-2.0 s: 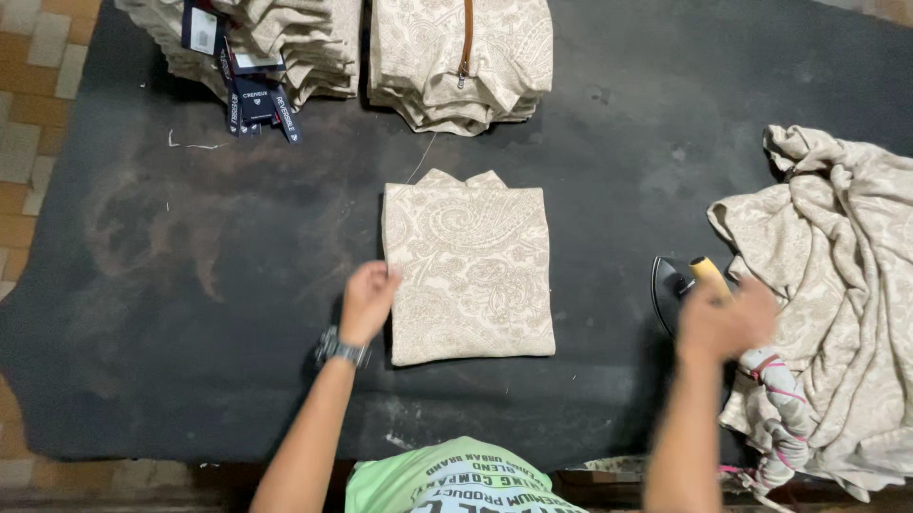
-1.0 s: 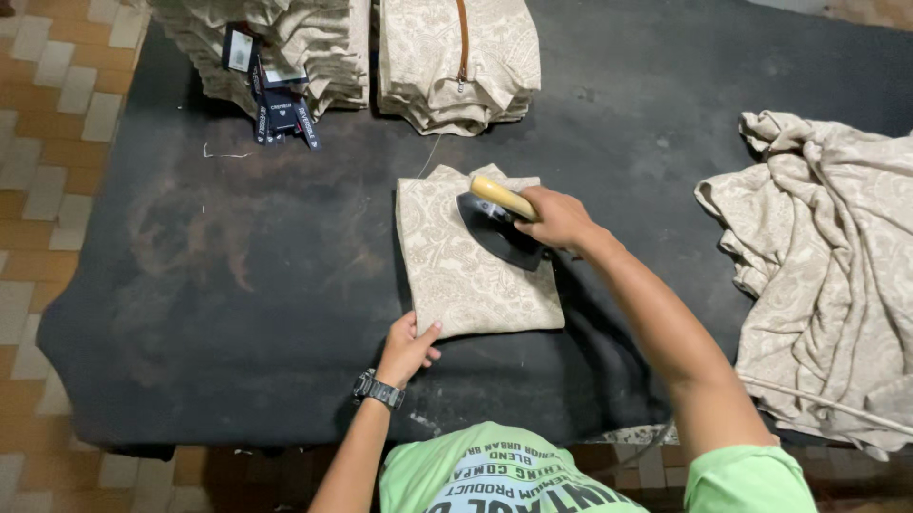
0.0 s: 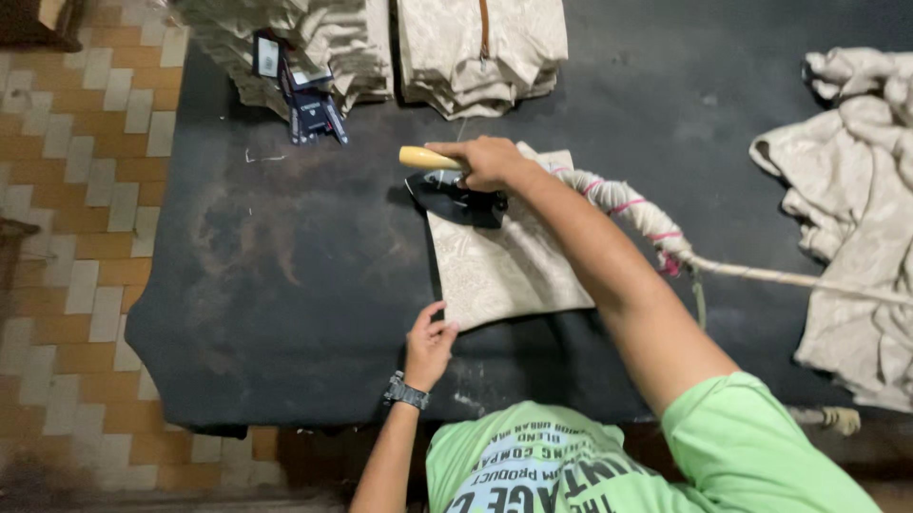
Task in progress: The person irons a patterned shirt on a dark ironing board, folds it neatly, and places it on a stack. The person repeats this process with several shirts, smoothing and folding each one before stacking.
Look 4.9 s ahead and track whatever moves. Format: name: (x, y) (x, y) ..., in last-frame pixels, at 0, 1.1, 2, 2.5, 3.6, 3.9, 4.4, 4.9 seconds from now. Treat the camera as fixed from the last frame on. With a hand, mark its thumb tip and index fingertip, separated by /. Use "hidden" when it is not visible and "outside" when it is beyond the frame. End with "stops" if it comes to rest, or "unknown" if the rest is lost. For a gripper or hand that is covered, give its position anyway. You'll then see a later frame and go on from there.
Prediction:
black iron with wooden handle: (459, 188) (688, 200) (709, 203) stops
folded beige paisley shirt with brown zipper: (506, 242) (510, 252) (512, 218) (502, 230) (507, 245) (508, 244) (506, 237) (505, 230)
left hand: (453, 324)/(443, 302) (439, 232)/(417, 221) (435, 289)/(442, 281) (457, 287)/(448, 291) (455, 224)/(444, 223) (434, 179)/(433, 198) (423, 160)/(421, 174) (430, 168)/(423, 178)
right hand: (464, 185)/(423, 144) (675, 207)/(693, 178) (608, 263)/(601, 248) (577, 257)/(589, 255) (567, 176)/(569, 186) (557, 157)/(562, 172) (555, 133)/(556, 149) (571, 147)/(581, 144)

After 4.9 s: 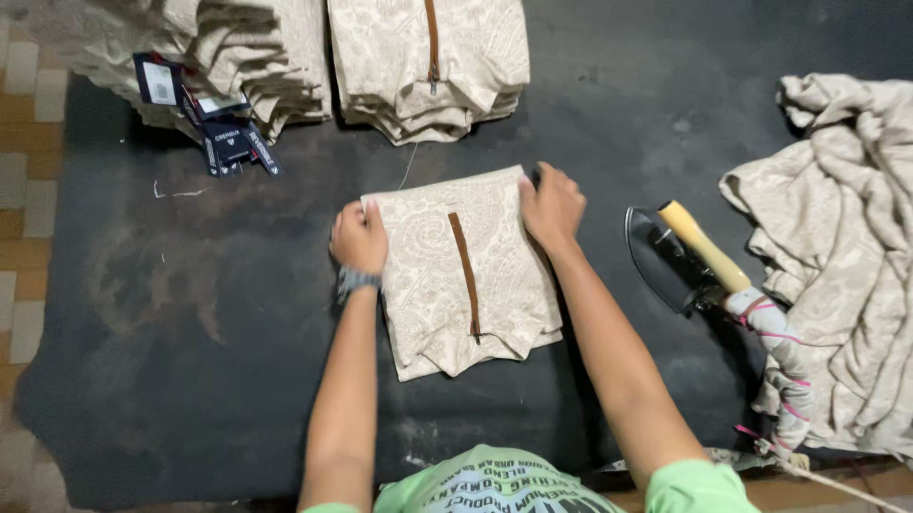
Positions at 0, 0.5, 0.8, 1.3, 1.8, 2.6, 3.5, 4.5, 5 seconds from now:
black iron with wooden handle: (676, 258) (667, 265) (549, 267) (399, 251) (457, 327) (511, 229) (635, 254) (652, 259) (652, 259)
folded beige paisley shirt with brown zipper: (462, 271) (462, 267) (460, 276) (463, 277) (455, 288) (473, 279) (466, 270) outside outside
left hand: (374, 206)/(368, 215) (412, 330)/(408, 339) (405, 327)/(418, 341) (411, 355)/(410, 367) (376, 347)/(365, 338) (471, 364)/(475, 355) (407, 316)/(380, 294) (341, 21)/outside (330, 2)/outside
right hand: (532, 181)/(544, 175) (680, 270)/(702, 249) (568, 272)/(565, 227) (421, 241)/(361, 207) (488, 328)/(433, 322) (513, 225)/(497, 167) (618, 255)/(642, 226) (557, 6)/outside (509, 24)/(519, 2)

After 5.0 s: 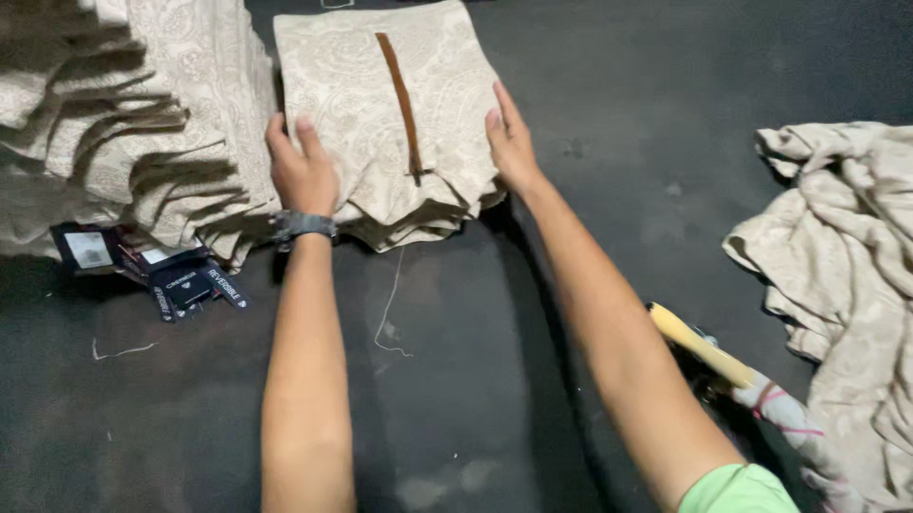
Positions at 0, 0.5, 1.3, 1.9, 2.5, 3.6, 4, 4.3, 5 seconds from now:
folded beige paisley shirt with brown zipper: (392, 107) (441, 120) stops
beige paisley shirt with white hem: (873, 356) (873, 356) outside outside (315, 503) (438, 341) (434, 359) (439, 359) (461, 339)
left hand: (305, 124)/(274, 112) (447, 421)/(421, 388) (469, 436)/(445, 412) (503, 436)/(498, 400) outside (296, 376)/(294, 367) (305, 379)/(300, 379) (300, 380)/(294, 375) (312, 338)/(298, 338)
right hand: (493, 116)/(499, 91) (581, 390)/(570, 369) outside outside (426, 461)/(444, 412) (723, 300)/(740, 277) (578, 327)/(574, 326) (606, 282)/(608, 272) outside

